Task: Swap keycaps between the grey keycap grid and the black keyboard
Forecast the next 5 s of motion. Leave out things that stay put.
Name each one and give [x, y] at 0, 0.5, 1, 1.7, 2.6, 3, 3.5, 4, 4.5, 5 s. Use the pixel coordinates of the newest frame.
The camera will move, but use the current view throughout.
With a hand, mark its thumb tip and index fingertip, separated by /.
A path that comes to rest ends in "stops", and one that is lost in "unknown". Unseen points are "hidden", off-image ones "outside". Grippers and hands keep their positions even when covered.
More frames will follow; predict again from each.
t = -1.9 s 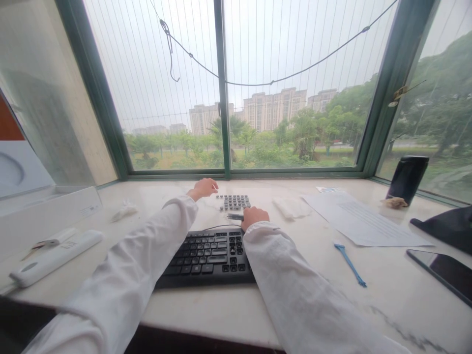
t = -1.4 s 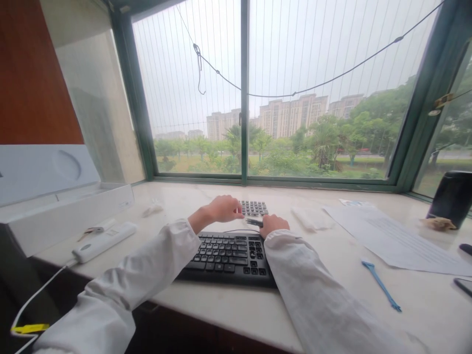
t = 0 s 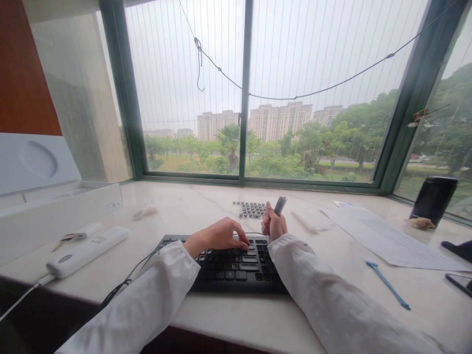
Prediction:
dark-handled screwdriver: [278, 208] [273, 213] [271, 213] [274, 214] [270, 213] [273, 215] [259, 216] [246, 227] [243, 229] [243, 230]
left hand: [249, 249]/[250, 245] [249, 249]/[247, 245] [249, 250]/[247, 245] [249, 249]/[248, 244] [249, 249]/[248, 245] [249, 249]/[247, 245] [249, 250]/[245, 245] [246, 244]/[248, 236] [244, 243]/[242, 238] [243, 242]/[239, 240]
right hand: [266, 200]/[271, 218] [260, 203]/[265, 220] [259, 206]/[264, 222] [260, 208]/[266, 222] [257, 204]/[262, 219] [260, 206]/[265, 221] [245, 212]/[249, 228] [235, 225]/[240, 236] [236, 230]/[235, 235] [236, 231]/[236, 237]

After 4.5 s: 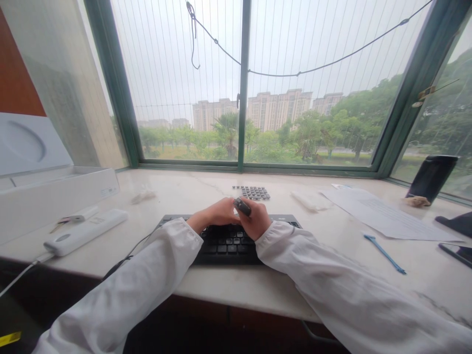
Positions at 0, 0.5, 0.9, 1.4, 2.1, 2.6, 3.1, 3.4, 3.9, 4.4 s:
dark-handled screwdriver: [244, 207] [244, 208] [242, 210] [233, 228] [279, 187] [282, 186] [282, 190] [275, 192] stops
black keycap: hidden hidden hidden hidden [252, 218] [251, 203] [244, 184] [242, 182] [250, 195] [253, 210]
left hand: [245, 221]/[243, 217] [244, 220]/[240, 219] [244, 220]/[239, 219] [242, 220]/[241, 224] [253, 219]/[248, 219] [251, 205]/[249, 205] [242, 186]/[241, 185] [240, 183]/[240, 181] [249, 194]/[252, 192] [254, 207]/[257, 208]
right hand: [237, 209]/[236, 213] [237, 209]/[238, 215] [236, 211]/[233, 214] [230, 218]/[231, 225] [264, 179]/[268, 195] [270, 175]/[267, 187] [274, 189]/[263, 171] [272, 193]/[254, 169] [270, 194]/[251, 170] [272, 190]/[257, 169]

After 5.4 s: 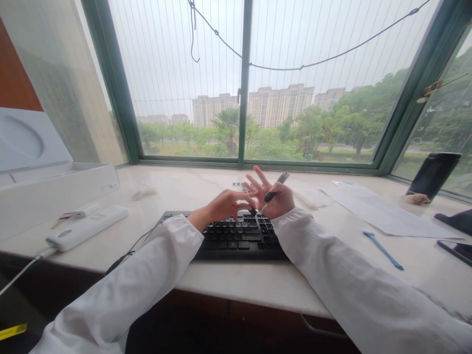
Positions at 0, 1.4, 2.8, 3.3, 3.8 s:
dark-handled screwdriver: [274, 190] [283, 185] [254, 199] [258, 191] [257, 199]
black keycap: [253, 211] [248, 188] [244, 188] [234, 183] [233, 193]
left hand: [252, 209]/[257, 210] [246, 187]/[249, 187] [245, 192]/[244, 186] [234, 186]/[233, 182] [231, 194]/[230, 192]
right hand: [270, 189]/[257, 167] [275, 184]/[266, 173] [251, 192]/[248, 187] [265, 191]/[265, 198] [265, 203]/[266, 204]

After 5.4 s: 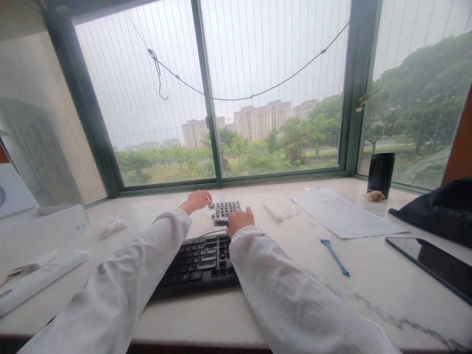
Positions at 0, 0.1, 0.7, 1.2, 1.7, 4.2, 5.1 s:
dark-handled screwdriver: [222, 222] [223, 220] [231, 206] [235, 201] [231, 202] hidden [234, 211]
left hand: [213, 202]/[211, 201] [215, 204]/[212, 204] [209, 230]/[205, 233] [206, 237]/[204, 240] [205, 237]/[204, 239] [212, 255]/[216, 247] [211, 255]/[208, 247]
right hand: [230, 226]/[229, 223] [231, 224]/[230, 223] [232, 209]/[233, 212] [223, 196]/[230, 204] [221, 197]/[231, 213] unknown

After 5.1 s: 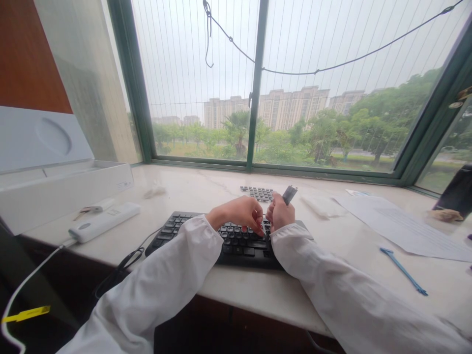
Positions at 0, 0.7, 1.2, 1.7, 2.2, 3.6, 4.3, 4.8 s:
dark-handled screwdriver: [288, 198] [286, 197] [287, 198] [283, 198] [276, 198] [265, 216] [252, 244] [292, 192]
left hand: [262, 236]/[257, 228] [260, 233]/[253, 224] [260, 234]/[252, 221] [261, 234]/[250, 220] [259, 235]/[248, 223] [254, 230]/[252, 226] [248, 226]/[247, 223] [260, 228]/[249, 217]
right hand: [272, 191]/[279, 206] [271, 190]/[277, 204] [273, 192]/[278, 204] [269, 190]/[276, 205] [261, 193]/[265, 210] [249, 209]/[251, 225] [236, 228]/[253, 241] [281, 182]/[286, 201]

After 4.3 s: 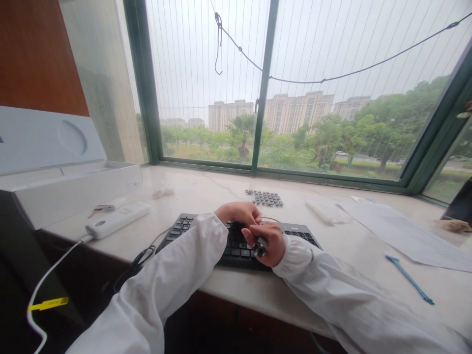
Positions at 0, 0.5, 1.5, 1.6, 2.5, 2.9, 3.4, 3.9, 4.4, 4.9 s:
dark-handled screwdriver: [260, 247] [299, 198] [296, 204] [297, 203] [276, 207] [275, 209] [275, 208] [286, 202] stops
black keycap: hidden [267, 230] [267, 230] [267, 228] [263, 202] [263, 206] [266, 205] [256, 199] [250, 193] [249, 194]
left hand: [254, 229]/[253, 226] [267, 231]/[256, 221] [268, 231]/[260, 223] [267, 229]/[260, 221] [263, 206]/[258, 201] [265, 209]/[261, 205] [265, 208]/[265, 205] [258, 202]/[257, 199] [249, 196]/[248, 194] [251, 196]/[249, 193]
right hand: [245, 230]/[260, 244] [288, 187]/[293, 206] [288, 188]/[294, 204] [289, 187]/[294, 203] [272, 208]/[266, 202] [271, 210]/[267, 205] [274, 208]/[269, 203] [291, 205]/[289, 205] [293, 207]/[292, 207] [292, 208]/[291, 209]

